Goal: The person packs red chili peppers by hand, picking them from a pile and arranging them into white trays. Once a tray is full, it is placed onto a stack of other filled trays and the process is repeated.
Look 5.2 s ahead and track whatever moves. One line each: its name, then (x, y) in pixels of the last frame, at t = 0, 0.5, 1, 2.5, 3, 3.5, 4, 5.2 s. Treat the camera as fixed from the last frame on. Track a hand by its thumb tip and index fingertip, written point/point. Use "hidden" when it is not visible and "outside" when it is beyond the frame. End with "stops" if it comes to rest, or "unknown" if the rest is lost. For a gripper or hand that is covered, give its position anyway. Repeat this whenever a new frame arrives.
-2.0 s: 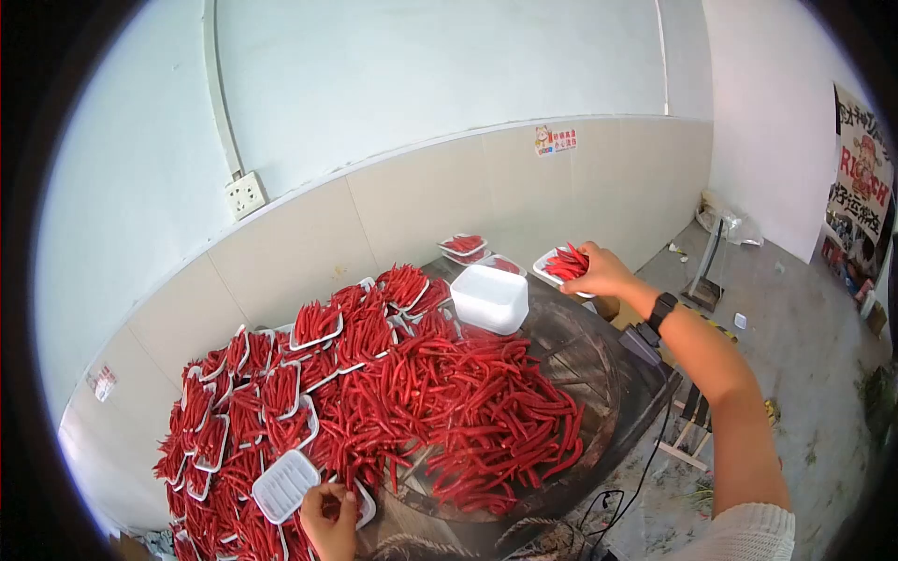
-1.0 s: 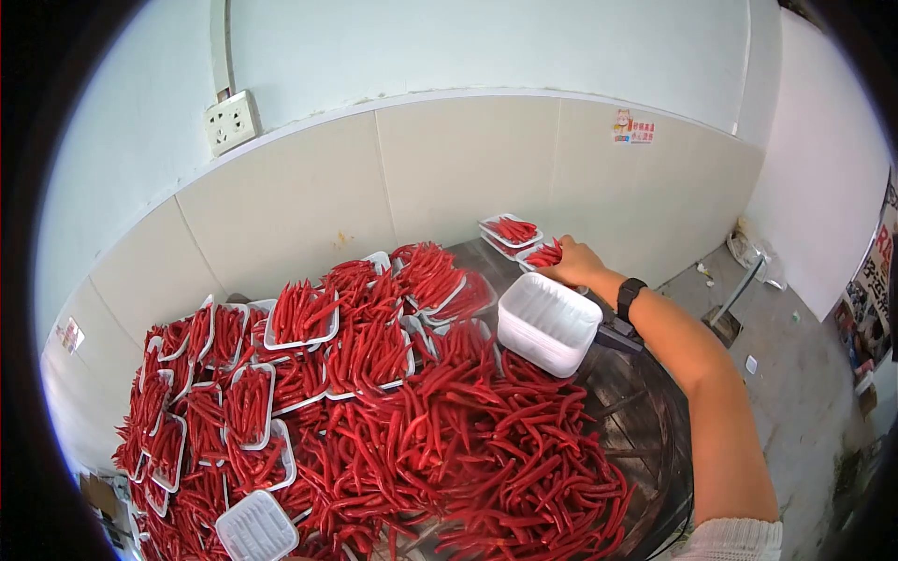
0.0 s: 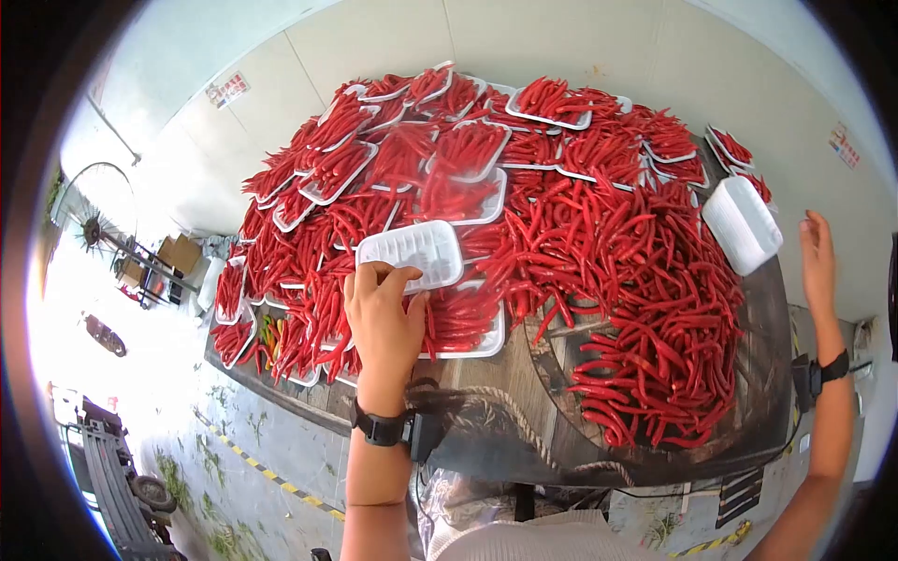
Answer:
white plastic tray: (410, 258) (462, 267) (537, 400) (551, 425) (540, 420) stops
bunch of red chili peppers: hidden hidden hidden (550, 399) (543, 386) (520, 363) (529, 367) (528, 359)
left hand: (418, 294)/(411, 274) (454, 328)/(453, 318) (537, 447)/(545, 440) (553, 406)/(552, 385) (554, 403)/(547, 387) (528, 352)/(527, 345) (554, 380)/(549, 356) (550, 368)/(548, 355)
right hand: (804, 225)/(810, 215) (689, 364)/(700, 338) (638, 374)/(647, 362) (596, 380)/(601, 373) (607, 353)/(614, 349) (594, 362)/(599, 346) (568, 380)/(574, 368) (576, 375)/(582, 362)

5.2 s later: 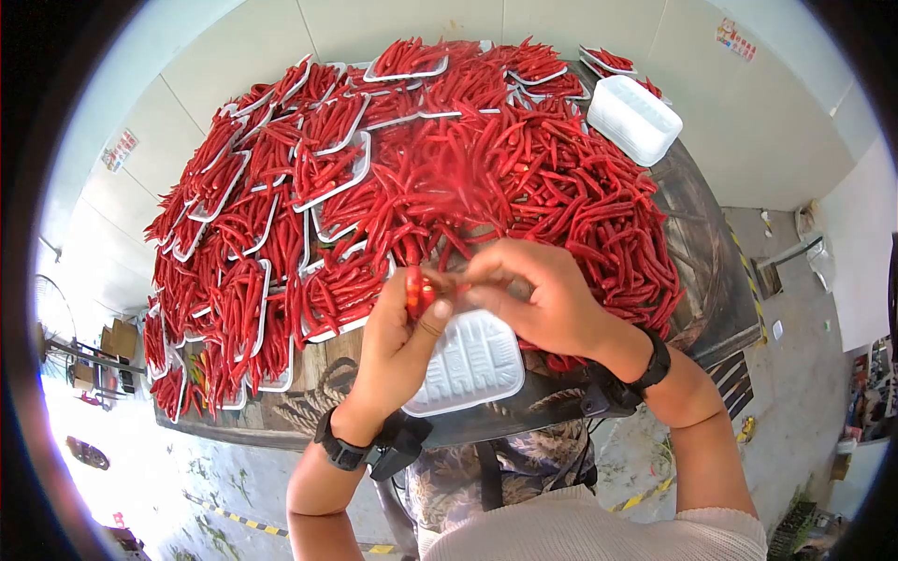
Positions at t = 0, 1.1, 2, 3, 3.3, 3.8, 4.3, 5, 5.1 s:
bunch of red chili peppers: (420, 295) (441, 319) (422, 311) (433, 307) (426, 306) stops
left hand: (446, 297)/(442, 285) (455, 315)/(461, 301) (440, 297)/(450, 285) (453, 311)/(449, 289) (448, 305)/(444, 292) (448, 305)/(442, 288) stops
right hand: (476, 293)/(477, 277) (482, 336)/(476, 313) (499, 312)/(483, 296) (477, 306)/(470, 286) (517, 258)/(524, 237) (474, 294)/(479, 266) (549, 235)/(541, 226) (487, 361)/(470, 353) (495, 341)/(480, 332)

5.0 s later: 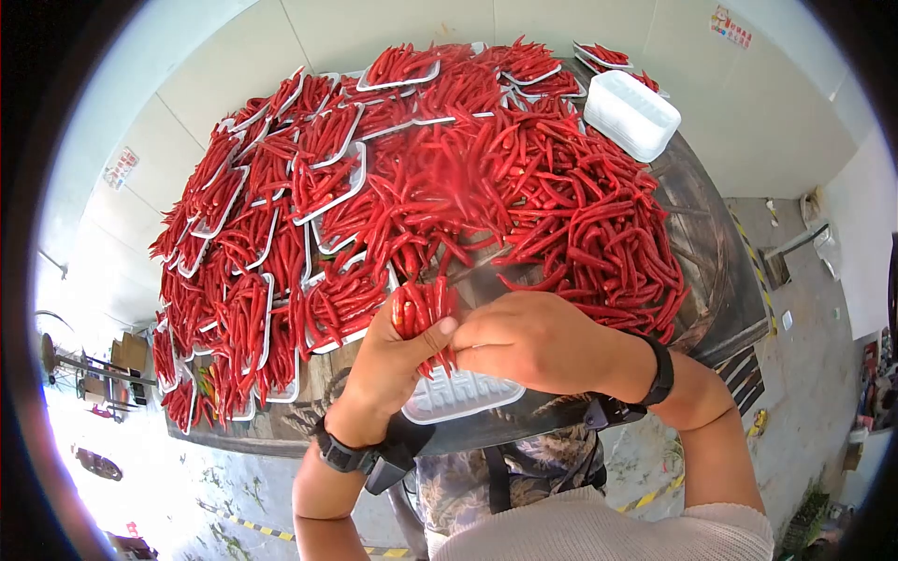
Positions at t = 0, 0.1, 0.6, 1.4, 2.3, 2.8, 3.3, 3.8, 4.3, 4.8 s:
left hand: (445, 316)/(444, 292) (447, 316)/(443, 293) (448, 322)/(442, 296) (458, 333)/(452, 303) (457, 333)/(449, 300) (436, 317)/(428, 286) (457, 333)/(441, 288) (450, 325)/(438, 284) (459, 337)/(445, 291) (447, 326)/(429, 282)
right hand: (486, 369)/(469, 362) (493, 349)/(478, 341) (555, 275)/(543, 271) (512, 272)/(504, 249) (481, 321)/(489, 285) (496, 265)/(497, 249) (486, 303)/(493, 278) (492, 298)/(491, 287) (496, 274)/(498, 260) (497, 269)/(489, 247)

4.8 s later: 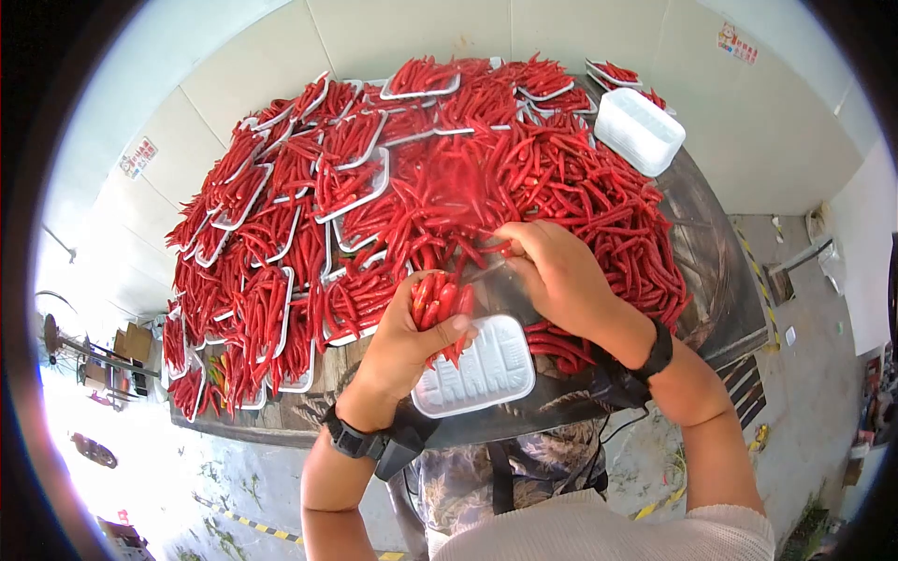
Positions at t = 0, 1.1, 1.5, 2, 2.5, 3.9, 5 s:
white plastic tray: (473, 367) (480, 360) (479, 362) (478, 360) (468, 359) (458, 375) (711, 195)
bunch of red chili peppers: (441, 306) (486, 365) (475, 354) (468, 361) (462, 353) (463, 372) (712, 195)
left hand: (463, 321)/(447, 280) (464, 379)/(483, 331) (471, 388)/(467, 313) (464, 411)/(454, 318) (455, 403)/(432, 323) (434, 379)/(414, 349) (409, 301)/(395, 294)
right hand: (511, 269)/(505, 249) (506, 366)/(498, 325) (508, 367)/(492, 322) (498, 370)/(478, 320) (511, 375)/(483, 325) (501, 402)/(450, 330) (693, 216)/(718, 197)

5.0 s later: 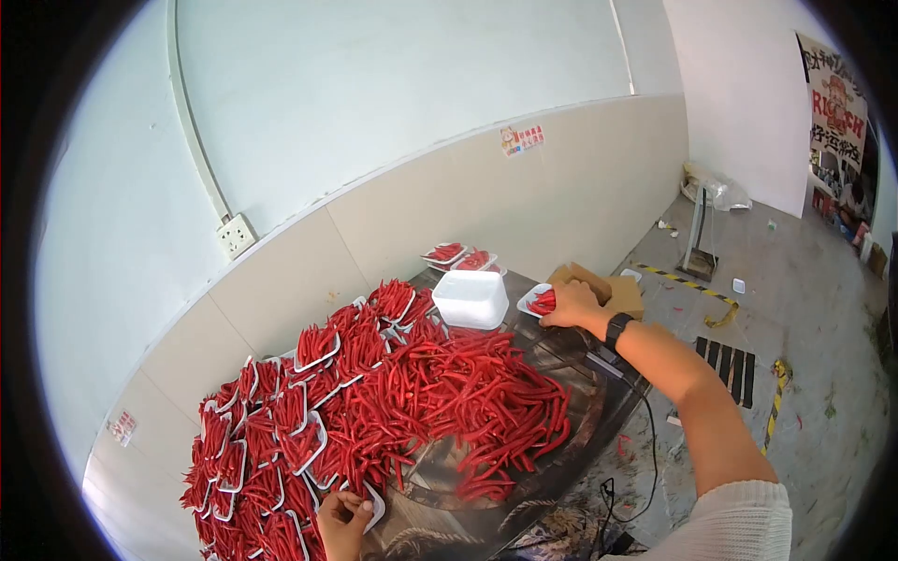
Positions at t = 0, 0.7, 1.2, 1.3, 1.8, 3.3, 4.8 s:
white plastic tray: (543, 302) (526, 290) stops
white plastic tray: hidden hidden hidden hidden (463, 291) (445, 533) (432, 541)
bunch of red chili peppers: (543, 302) (523, 286) stops
left hand: (367, 501)/(359, 501) (377, 501)/(368, 502) (376, 505)/(363, 505) (378, 506)/(364, 507) (381, 510)/(369, 507) (417, 534)/(408, 510) (423, 505)/(419, 492)
right hand: (542, 327)/(555, 293) (517, 300)/(533, 275) (512, 287)/(528, 268) (502, 276)/(513, 258) (477, 302)/(485, 296) (445, 456)/(436, 448) (428, 509)/(418, 491)

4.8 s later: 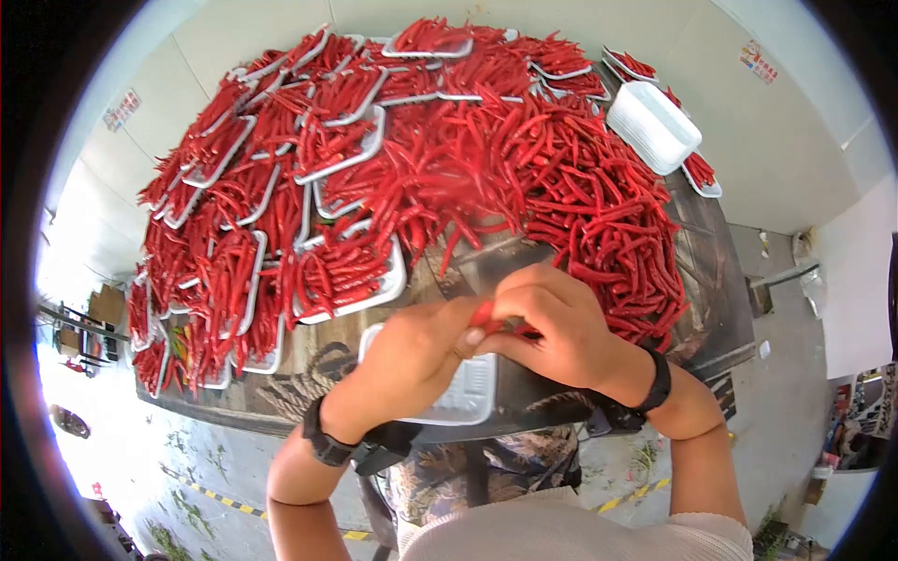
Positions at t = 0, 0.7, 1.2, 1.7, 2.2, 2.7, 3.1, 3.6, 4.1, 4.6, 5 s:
white plastic tray: (429, 374) (429, 374) (429, 374) (429, 374) (429, 374) (429, 374) (429, 374) (429, 374) (448, 321) (473, 343) (473, 343)
bunch of red chili peppers: (484, 318) (437, 288) (453, 306) (468, 322) (458, 315) (468, 332) (485, 340) (452, 311) (437, 317) (485, 332) (474, 349)
left hand: (479, 334)/(482, 309) (465, 306)/(452, 286) (474, 325)/(463, 298) (478, 341)/(465, 303) (476, 331)/(473, 306) (470, 337)/(466, 301) (469, 346)/(473, 322) (450, 327)/(441, 292) (419, 321)/(430, 294) (457, 336)/(482, 298) (445, 368)/(482, 317)
right hand: (486, 346)/(496, 314) (528, 293)/(529, 272) (529, 361)/(525, 336) (512, 341)/(524, 313) (553, 375)/(551, 349) (497, 363)/(495, 341) (501, 321)/(488, 303) (494, 334)/(480, 300) (499, 346)/(497, 329) (562, 290)/(564, 279) (572, 270)/(577, 256)

